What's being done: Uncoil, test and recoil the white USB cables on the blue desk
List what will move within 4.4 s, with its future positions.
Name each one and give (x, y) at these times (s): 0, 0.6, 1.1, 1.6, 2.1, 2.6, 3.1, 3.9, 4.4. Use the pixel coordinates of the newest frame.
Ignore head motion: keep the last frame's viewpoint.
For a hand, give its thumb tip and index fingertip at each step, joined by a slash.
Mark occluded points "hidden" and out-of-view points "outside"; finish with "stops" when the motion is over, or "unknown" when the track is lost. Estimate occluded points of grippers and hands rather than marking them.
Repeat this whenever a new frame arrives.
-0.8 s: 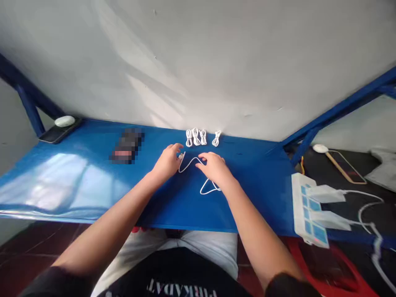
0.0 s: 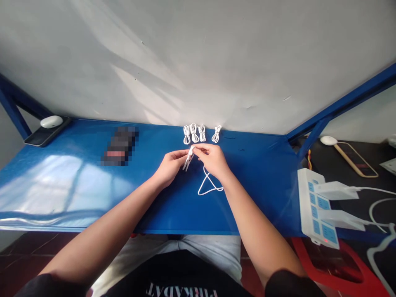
white USB cable: (199, 169) (196, 165) (189, 160) (177, 153) (192, 165) (188, 165) (186, 162) (170, 157) (169, 154)
left hand: (194, 156)/(194, 154) (184, 144)/(188, 151) (195, 150)/(190, 157) (179, 141)/(176, 145) (194, 151)/(189, 161) (196, 152)/(190, 160) (196, 157)/(188, 159) (177, 137)/(173, 144) (176, 139)/(168, 143)
right hand: (192, 149)/(190, 147) (190, 159)/(190, 156) (190, 160)/(190, 148) (181, 176)/(190, 182) (190, 156)/(197, 151) (195, 146)/(196, 146) (191, 149)/(190, 151) (172, 178)/(174, 162) (178, 166)/(177, 172)

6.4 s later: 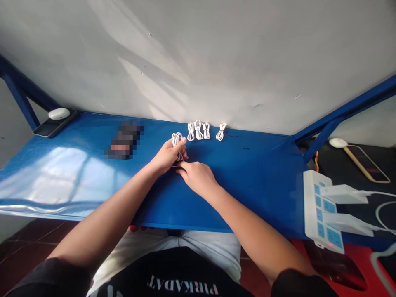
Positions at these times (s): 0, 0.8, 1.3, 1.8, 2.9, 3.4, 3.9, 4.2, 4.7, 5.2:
white USB cable: (178, 144) (178, 142) (184, 147) (192, 148) (193, 148) (194, 146) (196, 143) (192, 146) stops
left hand: (188, 139)/(183, 146) (190, 142)/(185, 142) (183, 139)/(188, 146) (191, 151)/(189, 131) (193, 149)/(191, 141) (192, 149)/(193, 141) (192, 148)/(192, 139) (189, 148)/(191, 139) (187, 148)/(184, 145) (186, 149)/(184, 147)
right hand: (178, 170)/(178, 170) (182, 159)/(180, 158) (180, 158)/(183, 159) (189, 154)/(190, 155) (191, 153)/(189, 151) (193, 151)/(192, 149) (194, 149)/(193, 150) (191, 153)/(187, 153) stops

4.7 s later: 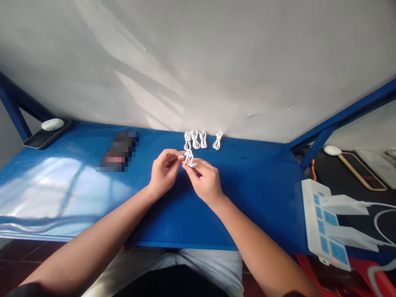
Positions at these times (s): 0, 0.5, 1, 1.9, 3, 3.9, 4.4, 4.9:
left hand: (184, 160)/(181, 158) (183, 161)/(181, 159) (190, 160)/(185, 158) (191, 159)/(187, 159) (191, 165)/(190, 155) (190, 164)/(186, 154) unknown
right hand: (187, 166)/(180, 166) (189, 165)/(181, 167) (185, 164)/(193, 160) (188, 161)/(189, 161) (231, 146)/(230, 143) (190, 160)/(187, 165) (190, 161)/(189, 164) (190, 160)/(195, 164)

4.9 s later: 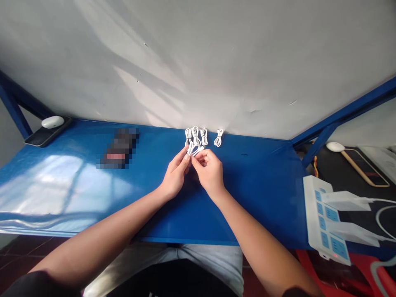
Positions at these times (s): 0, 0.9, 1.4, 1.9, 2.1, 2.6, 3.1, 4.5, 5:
white USB cable: (194, 151) (188, 158) (189, 158) (191, 156) (191, 158) (190, 159) (192, 164) (188, 159) (190, 159)
left hand: (189, 156)/(188, 145) (189, 155)/(194, 157) (191, 157)/(194, 156) (195, 156)/(195, 157) (196, 159)/(195, 156) (195, 157)/(198, 155) (196, 162)/(200, 161) (195, 158)/(195, 155) (196, 160)/(194, 153)
right hand: (191, 157)/(196, 161) (192, 158)/(193, 160) (194, 157)/(196, 155) (196, 161)/(203, 163) (199, 158)/(212, 160) (198, 156)/(199, 155) (199, 156)/(198, 162) (197, 160)/(191, 161) (196, 156)/(196, 157)

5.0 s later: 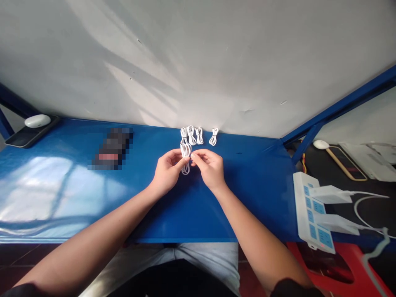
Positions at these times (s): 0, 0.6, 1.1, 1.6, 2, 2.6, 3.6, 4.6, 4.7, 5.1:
white USB cable: (186, 158) (184, 158) (189, 158) (185, 158) (186, 160) (168, 150) (181, 137) (179, 133) stops
left hand: (192, 159)/(190, 152) (188, 155)/(188, 155) (194, 162)/(192, 156) (189, 157)/(189, 155) (190, 158)/(191, 158) (174, 149)/(168, 145) (186, 148)/(186, 142) (186, 173)/(191, 161) stops
right hand: (192, 155)/(192, 156) (189, 157)/(186, 154) (191, 159)/(190, 162) (189, 161)/(188, 158) (195, 156)/(190, 161) (199, 154)/(196, 157) (210, 143)/(209, 138) (195, 163)/(193, 155) stops

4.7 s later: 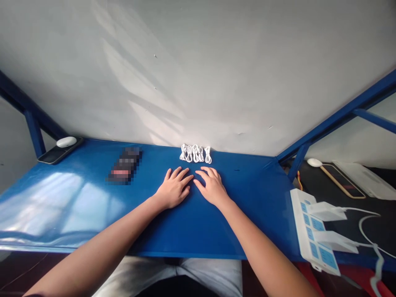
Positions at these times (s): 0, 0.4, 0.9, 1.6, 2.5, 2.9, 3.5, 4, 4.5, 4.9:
white USB cable: (183, 152) (183, 152) (183, 152) (183, 152) (177, 163) (173, 162) (176, 162) (185, 171) stops
left hand: (190, 187)/(194, 176) (190, 188)/(194, 177) (184, 172)/(189, 159) (185, 171)/(184, 158) (180, 166)/(181, 167) (170, 168)/(173, 165) (177, 165)/(170, 155) (189, 173)/(186, 167) (186, 173)/(187, 172) (187, 173)/(187, 167)
right hand: (196, 179)/(195, 172) (196, 179)/(196, 172) (196, 179)/(196, 172) (195, 179)/(195, 173) (194, 180)/(191, 174) (183, 177)/(180, 165) (184, 169)/(183, 163) (188, 171)/(187, 172) (192, 172)/(186, 173) (191, 171)/(190, 172)

